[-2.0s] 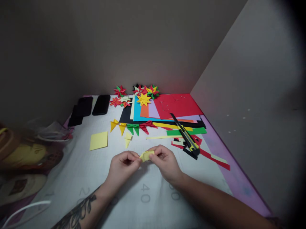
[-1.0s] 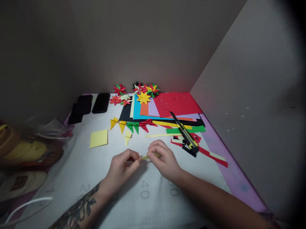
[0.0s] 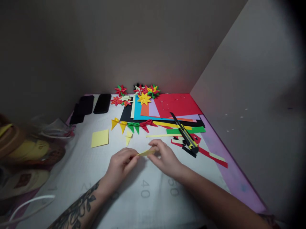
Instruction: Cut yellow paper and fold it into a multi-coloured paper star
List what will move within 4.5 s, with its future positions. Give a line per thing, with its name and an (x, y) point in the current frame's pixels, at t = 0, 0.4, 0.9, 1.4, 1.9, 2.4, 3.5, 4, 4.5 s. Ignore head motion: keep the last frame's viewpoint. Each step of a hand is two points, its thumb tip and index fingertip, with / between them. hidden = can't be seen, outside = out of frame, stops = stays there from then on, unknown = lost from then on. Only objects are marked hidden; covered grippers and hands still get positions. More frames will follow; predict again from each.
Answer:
pale yellow origami paper: (147, 153) (145, 150) (144, 153) (141, 150) (141, 148) stops
left hand: (137, 157)/(138, 159) (137, 156)/(140, 154) (137, 156)/(141, 154) (139, 154)/(138, 147) (134, 155)/(139, 149) (135, 162)/(144, 158) (138, 162)/(144, 155) (138, 162)/(143, 157) (136, 168)/(141, 162)
right hand: (151, 154)/(150, 145) (152, 154)/(150, 152) (149, 154)/(147, 155) (146, 159)/(141, 161) (147, 155)/(145, 159) (148, 151)/(145, 153) (146, 145)/(147, 148) (147, 145)/(147, 148) (148, 144)/(150, 142)

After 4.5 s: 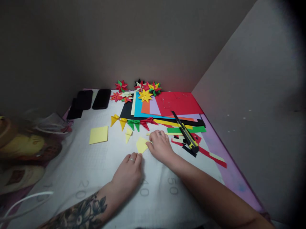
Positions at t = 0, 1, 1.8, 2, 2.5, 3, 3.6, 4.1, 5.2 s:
left hand: (135, 166)/(140, 160) (134, 153)/(138, 151) (140, 147)/(139, 150) (141, 147)/(139, 150) (141, 146)/(138, 149) (141, 146)/(139, 148) (132, 140)/(133, 139) (136, 154)/(141, 151) (132, 149)/(137, 146)
right hand: (148, 142)/(150, 140) (150, 154)/(140, 154) (150, 158)/(143, 160) (150, 157)/(142, 159) (149, 159)/(142, 160) (148, 159)/(141, 160) (149, 159)/(141, 162) (152, 160)/(142, 163) (146, 148)/(139, 143)

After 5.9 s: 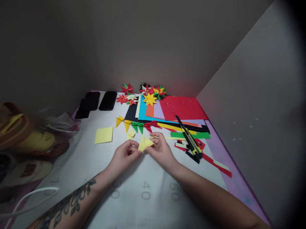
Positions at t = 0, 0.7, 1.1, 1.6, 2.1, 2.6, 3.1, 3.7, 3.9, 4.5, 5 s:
pale yellow origami paper: (145, 144) (145, 148) (138, 150) (137, 155) (139, 151) (139, 152) (137, 151) stops
left hand: (141, 151)/(139, 148) (142, 152)/(138, 141) (141, 152)/(139, 149) (133, 154)/(139, 154) (141, 153)/(138, 152) (143, 154)/(139, 153) (140, 147)/(137, 154) (142, 151)/(140, 150) (142, 152)/(141, 150) (139, 149)/(138, 147) (137, 149)/(137, 148)
right hand: (147, 148)/(150, 137) (143, 154)/(146, 142) (145, 151)/(146, 147) (143, 156)/(145, 155) (146, 151)/(147, 154) (145, 151)/(146, 151) (144, 152)/(143, 152) (144, 151)/(146, 151) (143, 151)/(146, 151) (145, 148)/(149, 144) (146, 147)/(146, 150)

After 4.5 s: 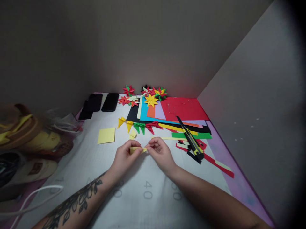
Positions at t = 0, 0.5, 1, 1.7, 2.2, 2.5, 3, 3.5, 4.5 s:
right hand: (147, 147)/(150, 144) (148, 147)/(148, 149) (148, 150)/(148, 151) (150, 150)/(148, 152) (148, 149)/(150, 149) (148, 148)/(151, 148) (148, 150)/(148, 151) (149, 150)/(149, 152) (145, 150)/(150, 146)

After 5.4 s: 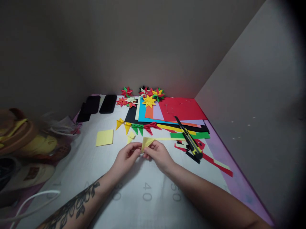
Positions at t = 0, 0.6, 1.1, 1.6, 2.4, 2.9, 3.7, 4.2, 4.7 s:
pale yellow origami paper: (146, 143) (147, 142) (146, 143) (147, 143) (151, 143) (151, 143) (145, 137) (142, 149) (143, 149)
left hand: (141, 149)/(142, 146) (141, 151)/(143, 152) (139, 150)/(142, 150) (141, 149)/(139, 149) (142, 154)/(141, 150) (143, 152)/(143, 155) (140, 147)/(139, 150) (136, 147)/(135, 145) (138, 151)/(141, 148)
right hand: (144, 148)/(145, 148) (144, 146)/(146, 149) (143, 148)/(144, 150) (144, 149)/(145, 149) (147, 145)/(150, 147) (143, 150)/(143, 148) (146, 145)/(145, 141) (149, 146)/(143, 145) (149, 147)/(145, 147)

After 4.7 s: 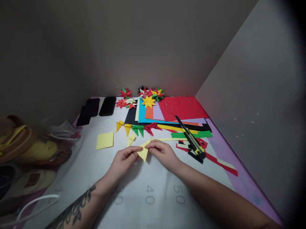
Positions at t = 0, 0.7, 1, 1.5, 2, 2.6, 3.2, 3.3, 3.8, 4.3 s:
pale yellow origami paper: (144, 151) (145, 149) (145, 148) (144, 148) (145, 149) (145, 148) (143, 150) (141, 153) (139, 150) (140, 146)
left hand: (138, 153)/(142, 149) (141, 156)/(143, 152) (140, 154)/(142, 152) (141, 154)/(141, 154) (140, 155)/(141, 152) (139, 155)/(139, 153) (143, 154)/(138, 145) (144, 153)/(139, 144) (138, 148)/(136, 146) (137, 147)/(136, 143)
right hand: (149, 148)/(145, 149) (148, 152)/(147, 152) (147, 151)/(146, 151) (147, 152)/(146, 150) (149, 150)/(148, 151) (149, 150)/(148, 151) (146, 149)/(152, 148) (144, 154)/(149, 152) (144, 151)/(150, 148) (145, 153)/(141, 145)

